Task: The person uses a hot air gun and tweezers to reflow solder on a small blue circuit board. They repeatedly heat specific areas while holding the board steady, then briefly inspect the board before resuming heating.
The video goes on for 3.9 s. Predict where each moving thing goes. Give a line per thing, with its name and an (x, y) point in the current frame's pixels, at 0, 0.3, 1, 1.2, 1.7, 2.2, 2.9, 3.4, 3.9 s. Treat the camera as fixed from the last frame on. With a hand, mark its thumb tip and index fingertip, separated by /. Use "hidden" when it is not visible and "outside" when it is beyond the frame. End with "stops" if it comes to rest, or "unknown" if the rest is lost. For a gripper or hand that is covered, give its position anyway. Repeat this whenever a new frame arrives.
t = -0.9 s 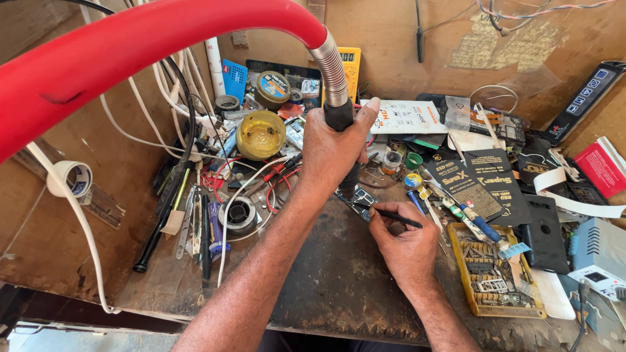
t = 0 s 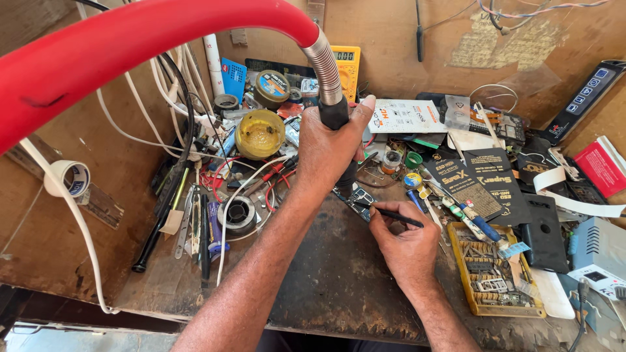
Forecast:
hot air gun with red hose: (335, 117) (328, 117) (289, 141) (283, 145) (282, 149) (281, 150) (279, 151) (264, 152) (261, 163)
black tweezers: (396, 216) (399, 216) (404, 215) (399, 217) (392, 218) (391, 219) (399, 220) (412, 214) (405, 212)
left hand: (373, 102)/(370, 126) (368, 100)/(359, 131) (335, 118)/(325, 154) (330, 121)/(314, 158) (325, 125)/(313, 161) (326, 126)/(310, 163) (324, 126)/(307, 162) (308, 123)/(293, 157) (304, 131)/(294, 165)
right hand: (373, 213)/(377, 204) (376, 213)/(378, 203) (380, 213)/(383, 203) (377, 216)/(380, 207) (373, 219)/(374, 212) (372, 219)/(373, 212) (377, 218)/(379, 212) (392, 209)/(397, 201) (387, 209)/(393, 198)

